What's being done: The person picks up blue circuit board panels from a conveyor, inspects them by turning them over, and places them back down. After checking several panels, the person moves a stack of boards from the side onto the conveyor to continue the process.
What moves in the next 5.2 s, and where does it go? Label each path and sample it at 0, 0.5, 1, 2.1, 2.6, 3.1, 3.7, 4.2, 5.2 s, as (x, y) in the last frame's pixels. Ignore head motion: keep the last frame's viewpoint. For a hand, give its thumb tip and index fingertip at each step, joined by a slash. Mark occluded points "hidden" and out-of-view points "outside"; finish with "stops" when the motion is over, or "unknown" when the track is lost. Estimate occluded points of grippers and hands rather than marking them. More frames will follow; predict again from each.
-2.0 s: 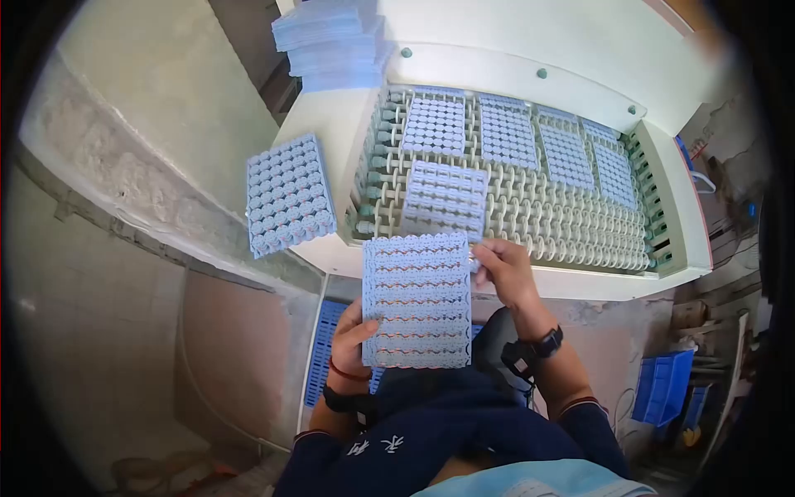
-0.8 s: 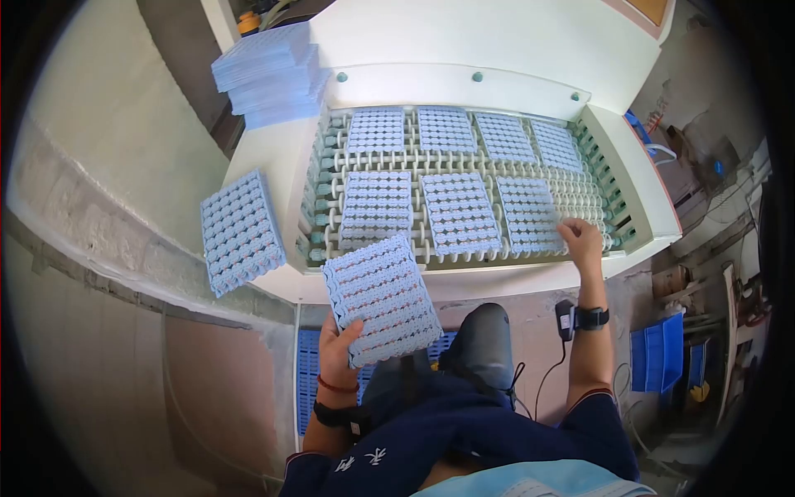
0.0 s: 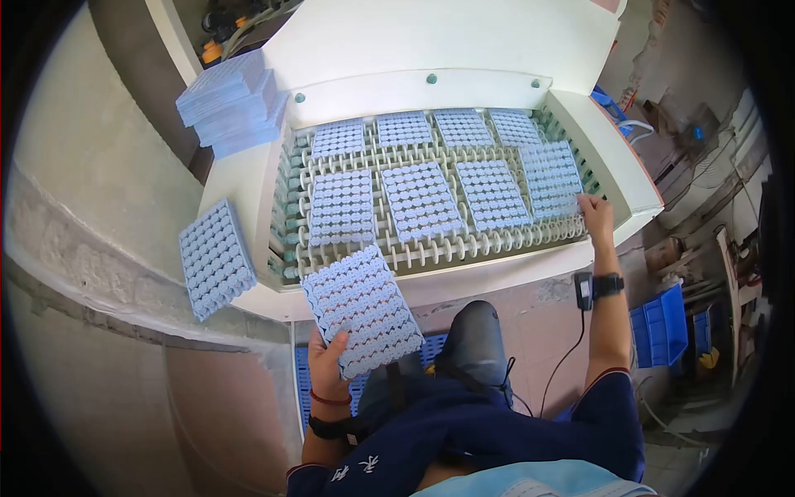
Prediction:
stack of blue circuit panels: (361, 311) (372, 310) (373, 314) (345, 336) (349, 319) (336, 325) (353, 321) (365, 331) (367, 324)
blue circuit panel: (551, 179) (515, 138) stops
blue circuit panel: hidden hidden hidden (329, 251) (326, 188) stops
blue circuit panel: hidden hidden hidden hidden (336, 313) (395, 182) stops
blue circuit panel: hidden hidden hidden hidden hidden (453, 228) (460, 167) stops
blue circuit panel: hidden hidden hidden hidden hidden hidden (570, 197) (524, 154) (524, 154)
blue circuit panel: hidden hidden hidden hidden hidden hidden hidden (419, 291) (382, 315)
left hand: (345, 334)/(339, 311) (350, 329)/(347, 307) (355, 331)/(355, 312) (311, 363)/(320, 327) (337, 336)/(331, 310) (323, 344)/(318, 321) (337, 341)/(334, 319) (346, 352)/(356, 318) (339, 356)/(344, 322)
right hand: (579, 197)/(578, 199) (471, 283)/(470, 281) (426, 336)/(425, 337) (393, 272)/(389, 273) (410, 306)/(411, 314) (508, 218)/(514, 231) (600, 200)/(604, 206) (460, 293)/(455, 300) (439, 332)/(437, 339)

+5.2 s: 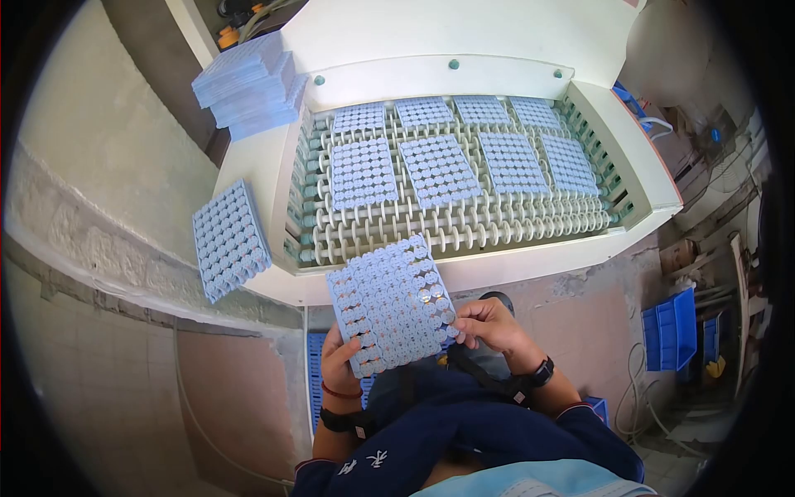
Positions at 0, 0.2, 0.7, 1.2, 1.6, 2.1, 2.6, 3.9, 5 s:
stack of blue circuit panels: (384, 311) (373, 322) (358, 323) (352, 315) (351, 311) (361, 307) (370, 306) (378, 311) (412, 263)
blue circuit panel: (401, 301) (413, 290) (428, 248) (355, 214) stops
blue circuit panel: hidden hidden hidden hidden (394, 288) (433, 127) stops
blue circuit panel: hidden hidden hidden hidden hidden (505, 201) (513, 141) stops
blue circuit panel: hidden hidden hidden hidden hidden hidden (588, 191) (573, 146) (573, 146)
left hand: (354, 343)/(360, 308) (358, 342)/(361, 306) (317, 357)/(331, 318) (326, 354)/(329, 317) (354, 327)/(352, 300) (346, 328)/(343, 304) (355, 328)/(353, 302) (338, 328)/(359, 305) (366, 279)/(376, 267)
right hand: (458, 322)/(455, 328) (469, 313)/(466, 318) (475, 279)/(471, 286) (412, 280)/(407, 287) (439, 292)/(439, 301) (538, 212)/(539, 226) (612, 202)/(617, 203) (502, 182)/(502, 170) (463, 282)/(464, 287)

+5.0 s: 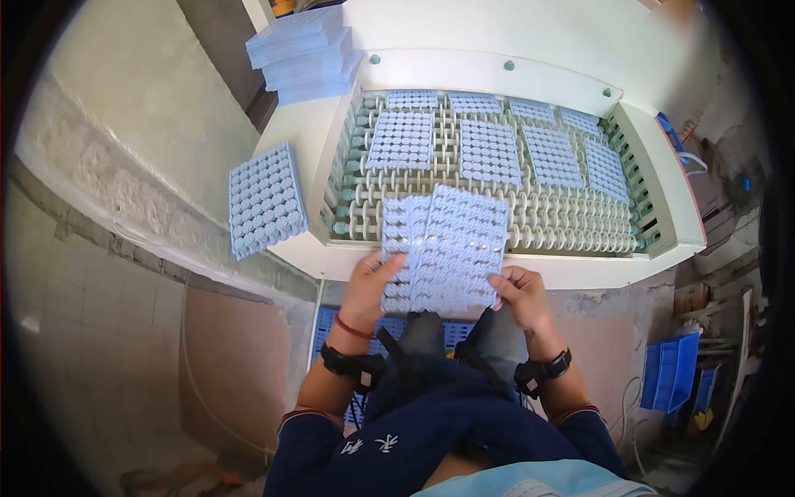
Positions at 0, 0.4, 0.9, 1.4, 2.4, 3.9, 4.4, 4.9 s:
stack of blue circuit panels: (447, 251) (537, 225) hidden hidden hidden hidden hidden hidden
blue circuit panel: (400, 252) (408, 215) (424, 197) (454, 99) stops
blue circuit panel: hidden hidden (567, 218) (567, 206) (550, 165) stops
blue circuit panel: hidden hidden (618, 230) (604, 162) stops
stack of blue circuit panels: (266, 200) (266, 200) (266, 200) (266, 200) (266, 200) (523, 239) (543, 243) (569, 259)
left hand: (400, 259)/(411, 248) (399, 227)/(376, 195) (424, 236)/(409, 204) (416, 273)/(408, 245) (258, 242)/(229, 228) (414, 259)/(425, 260) (477, 323)/(461, 318) (466, 323)/(460, 323)
right hand: (493, 277)/(492, 283) (562, 250)/(561, 258) (641, 249)/(645, 245) (564, 250)/(575, 226) (303, 197)/(324, 192) (550, 270)/(542, 269) (567, 276)/(559, 277) (590, 293)/(582, 292)

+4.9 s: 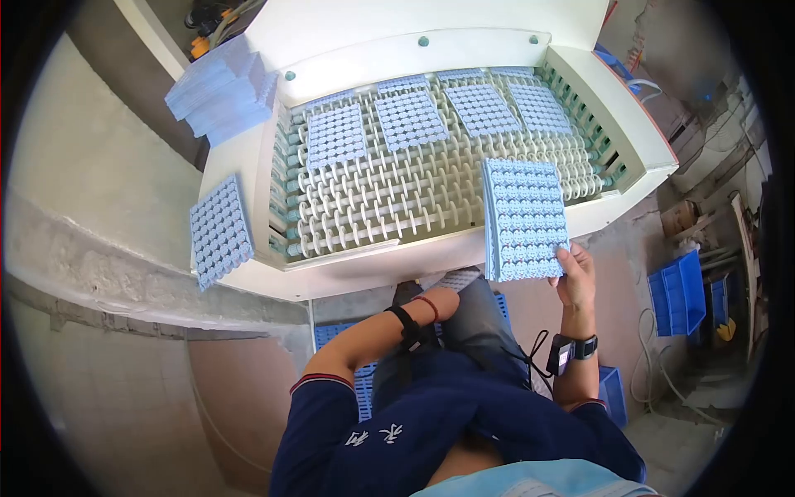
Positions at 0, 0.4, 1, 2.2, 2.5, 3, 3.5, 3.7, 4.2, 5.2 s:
stack of blue circuit panels: (525, 220) (582, 211) (541, 219) (361, 275) (361, 277) (403, 261) (398, 290) (395, 289) (398, 280) (474, 196)
blue circuit panel: (457, 278) (435, 255) (357, 213) (334, 163) stops
blue circuit panel: hidden hidden hidden (423, 158) (426, 134) stops
blue circuit panel: hidden hidden hidden hidden (487, 141) (498, 120) stops
blue circuit panel: hidden hidden hidden hidden hidden hidden (562, 129) (562, 125) (547, 99) (547, 99)
left hand: (449, 308)/(444, 309) (385, 285)/(404, 270) (383, 263)/(367, 225) (343, 312)/(347, 280) (344, 315)/(345, 288) (388, 296)/(389, 269) (363, 328)/(380, 291) (365, 329)/(380, 295) (376, 319)/(387, 293) (342, 247)/(317, 224)
right hand: (561, 248)/(552, 249) (610, 248)/(597, 246) (574, 249)/(563, 252) (458, 178)/(463, 187) (521, 152)/(526, 156) (462, 268)/(461, 270) (586, 146)/(589, 140) (569, 158)/(573, 152) (457, 285)/(452, 289) (511, 208)/(512, 217)

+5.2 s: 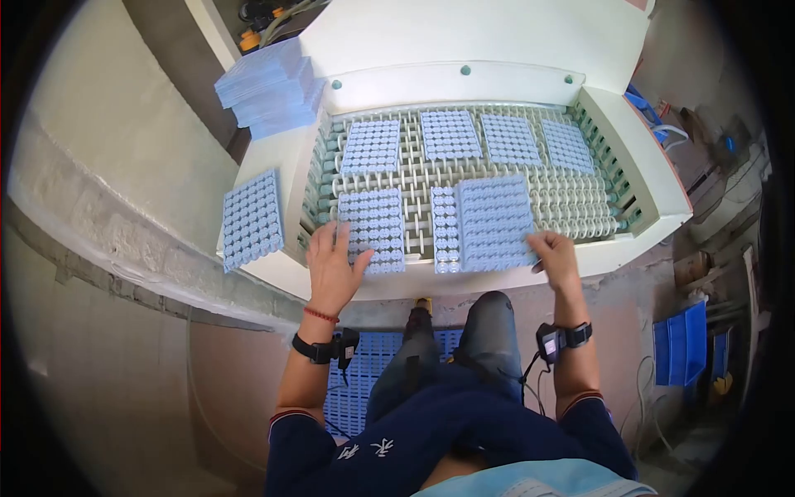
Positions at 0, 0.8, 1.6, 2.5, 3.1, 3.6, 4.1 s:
stack of blue circuit panels: (496, 224) (593, 205) (448, 259) (417, 276) hidden hidden hidden
blue circuit panel: (371, 230) (365, 166) stops
blue circuit panel: (447, 230) (469, 207) (450, 168) stops
blue circuit panel: hidden (594, 204) (547, 153) stops
blue circuit panel: hidden hidden hidden (391, 277) (376, 253) (368, 184) (368, 184)
blue circuit panel: hidden hidden hidden (435, 275) (464, 246) (453, 226) (453, 226)
left hand: (367, 253)/(347, 228) (478, 285)/(484, 249) (433, 311)/(448, 299) (371, 307)/(387, 308) (341, 275)/(357, 274) (317, 281)/(336, 280) (224, 312)/(223, 302)
right hand: (528, 239)/(528, 247) (619, 216)/(622, 222) (494, 279)/(489, 282) (471, 311)/(465, 311) (504, 268)/(497, 273) (515, 267)/(506, 276) (470, 288)/(472, 299)

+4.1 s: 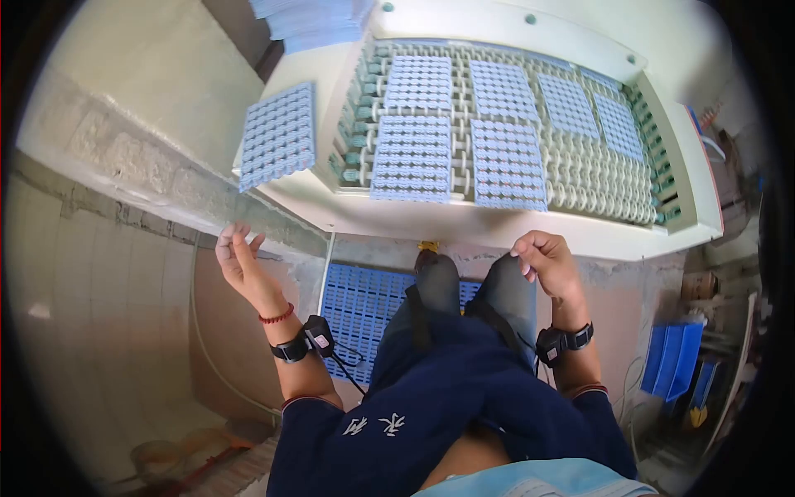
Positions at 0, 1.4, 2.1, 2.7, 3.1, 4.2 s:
stack of blue circuit panels: (277, 135) (413, 207) (453, 223) (454, 229) (450, 234) (450, 235)
blue circuit panel: hidden hidden (581, 143) (598, 122) stops
blue circuit panel: hidden hidden hidden (533, 180) (629, 150) (623, 118)
left hand: (235, 238)/(235, 226) (387, 242)/(403, 202) (433, 261)/(442, 226) (439, 257)/(444, 226) (423, 267)/(439, 236) (430, 259)/(434, 231)
right hand: (518, 243)/(516, 255) (465, 224)/(455, 225) (605, 168)/(610, 169) (584, 201)/(577, 203) (646, 177)/(651, 176) (505, 281)/(501, 285)

